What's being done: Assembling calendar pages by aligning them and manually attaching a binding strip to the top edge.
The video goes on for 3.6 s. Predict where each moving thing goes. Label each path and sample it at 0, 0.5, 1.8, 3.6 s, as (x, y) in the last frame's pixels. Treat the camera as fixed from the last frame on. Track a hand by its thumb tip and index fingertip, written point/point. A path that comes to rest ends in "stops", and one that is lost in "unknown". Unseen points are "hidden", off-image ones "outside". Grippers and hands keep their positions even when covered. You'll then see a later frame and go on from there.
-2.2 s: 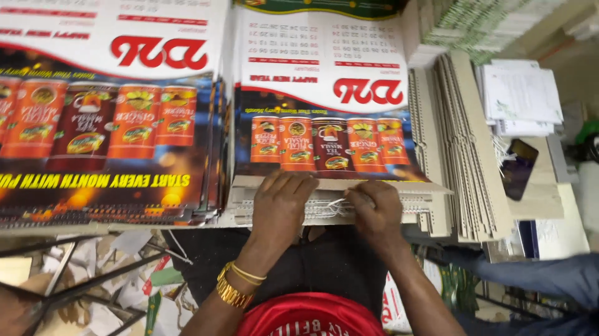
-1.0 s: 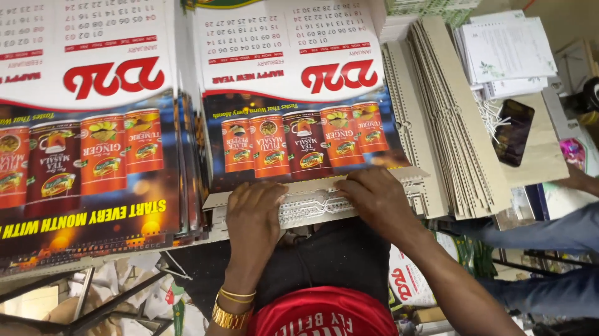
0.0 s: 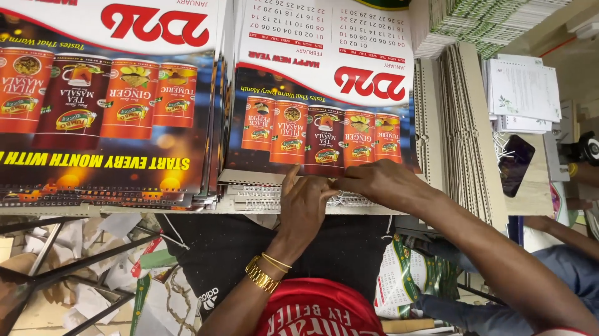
perforated cardboard binding strip: (320, 181) (319, 181) (327, 180) (332, 177)
short white hanging string: (332, 188) (332, 188) (349, 174) hidden
left hand: (336, 189)/(326, 187) (335, 189)/(324, 191) (322, 184)/(335, 178) (372, 184)/(384, 174)
right hand: (352, 185)/(340, 189) (357, 179)/(340, 187) (413, 154)/(405, 148) (575, 237)/(555, 210)

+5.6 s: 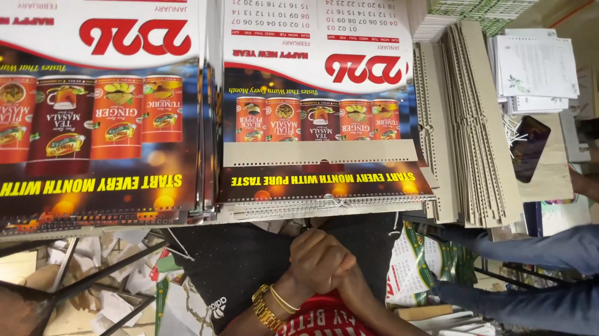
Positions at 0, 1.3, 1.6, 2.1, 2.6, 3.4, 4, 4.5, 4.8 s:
perforated cardboard binding strip: (320, 152) (320, 152) (320, 152) (316, 152) (377, 136) (435, 132) (438, 124) stops
left hand: (349, 253)/(337, 260) (302, 230)/(301, 244) (279, 224)/(282, 241) (259, 211)/(277, 207) (274, 208)/(285, 203) (282, 216)/(291, 208) (281, 213)/(291, 208) (296, 227)/(306, 222) (324, 236)/(330, 236)
right hand: (335, 254)/(330, 273) (305, 262)/(298, 253) (348, 216)/(345, 210) (342, 166)/(339, 140) (402, 162)/(407, 148) (430, 141)/(443, 134) (444, 134)/(447, 128) (428, 134)/(438, 137) (372, 183)/(371, 171)

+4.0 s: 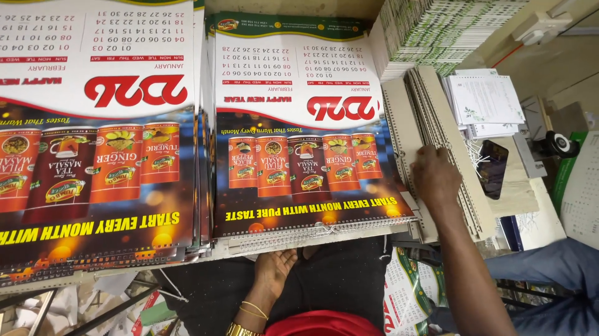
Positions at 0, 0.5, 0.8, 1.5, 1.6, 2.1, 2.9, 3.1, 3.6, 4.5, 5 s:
2026 calendar page with orange spice tins: (298, 114) (298, 114) (298, 114) (302, 119) (301, 118) (306, 120) (307, 118) (307, 117) (307, 118) (298, 125) (300, 126)
left hand: (275, 246)/(284, 240) (291, 259)/(300, 253) (317, 261)/(324, 262) (312, 221)/(322, 211) (313, 224)/(324, 213) (352, 231)/(363, 214) (382, 155)/(411, 153) (383, 155)/(408, 156) (386, 154)/(401, 155) (373, 146)/(374, 129) (372, 152)/(370, 131)
right hand: (417, 162)/(420, 157) (403, 162)/(413, 165) (358, 208)/(356, 198) (411, 207)/(410, 210) (448, 199)/(435, 215) (420, 204)/(418, 224) (418, 218)/(413, 218) (420, 218)/(415, 218) (420, 214)/(418, 212) (416, 243)/(398, 216) (411, 259)/(397, 221)

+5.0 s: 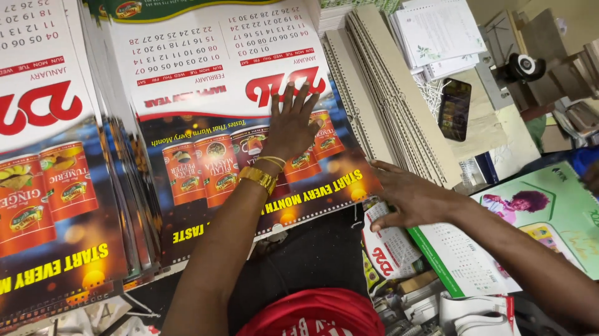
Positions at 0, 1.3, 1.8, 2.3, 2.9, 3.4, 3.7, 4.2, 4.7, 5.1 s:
2026 calendar page with orange spice tins: (239, 107) (236, 113) (237, 114) (235, 114) (230, 116) (229, 118) (228, 120) (223, 119) (228, 119) (228, 118)
left hand: (321, 121)/(317, 96) (328, 121)/(316, 97) (329, 120)/(317, 97) (230, 147)/(211, 117) (238, 147)/(212, 115) stops
right hand: (372, 234)/(355, 196) (312, 264)/(297, 226) (262, 268)/(276, 231) (255, 264)/(271, 242) (246, 265)/(265, 239) (236, 273)/(255, 237) (220, 295)/(218, 253) (185, 307)/(180, 266) (181, 301)/(180, 276) (249, 251)/(248, 221)

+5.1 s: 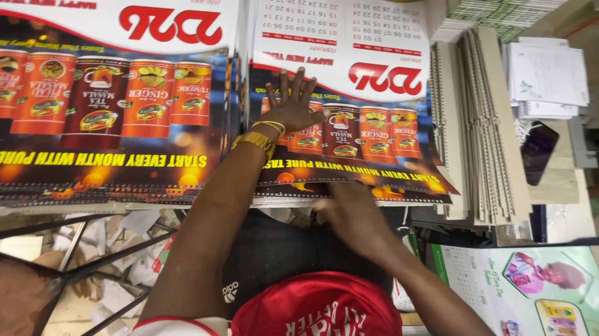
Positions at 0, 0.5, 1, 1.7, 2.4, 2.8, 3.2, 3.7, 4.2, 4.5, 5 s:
2026 calendar page with orange spice tins: (340, 82) (342, 84) (356, 79) (351, 78) (344, 86) (344, 86) (342, 90) (338, 87) (336, 85) (338, 83) (340, 88)
left hand: (331, 113)/(314, 81) (366, 135)/(388, 113) (422, 141)/(451, 140) (419, 137)/(447, 134) (374, 113)/(371, 84) (375, 113)/(368, 83) stops
right hand: (321, 205)/(324, 180) (456, 181)/(439, 191) (454, 192)/(444, 203) (455, 223)/(444, 183) (451, 211)/(427, 185) (404, 236)/(397, 204) (353, 232)/(352, 209) (325, 244)/(319, 206) (295, 232)/(287, 195) (260, 218)/(257, 203) (260, 213)/(253, 200)

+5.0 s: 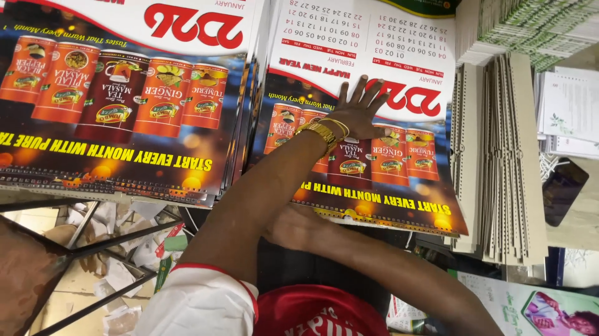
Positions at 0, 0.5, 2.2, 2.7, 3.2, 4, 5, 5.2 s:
2026 calendar page with orange spice tins: (358, 101) (358, 100) (362, 101) (371, 110) (387, 116) (384, 113) (361, 104) (358, 105)
2026 calendar page with yellow-green products: hidden hidden (462, 250) outside outside (410, 295) stops
left hand: (393, 135)/(385, 97) (390, 136)/(388, 94) (315, 189)/(317, 193) (325, 200)/(331, 194) (327, 208)/(330, 201) (324, 209)/(326, 201) (294, 251)/(302, 249) (256, 240)/(273, 227)
right hand: (262, 219)/(257, 205) (256, 235)/(259, 221) outside unknown

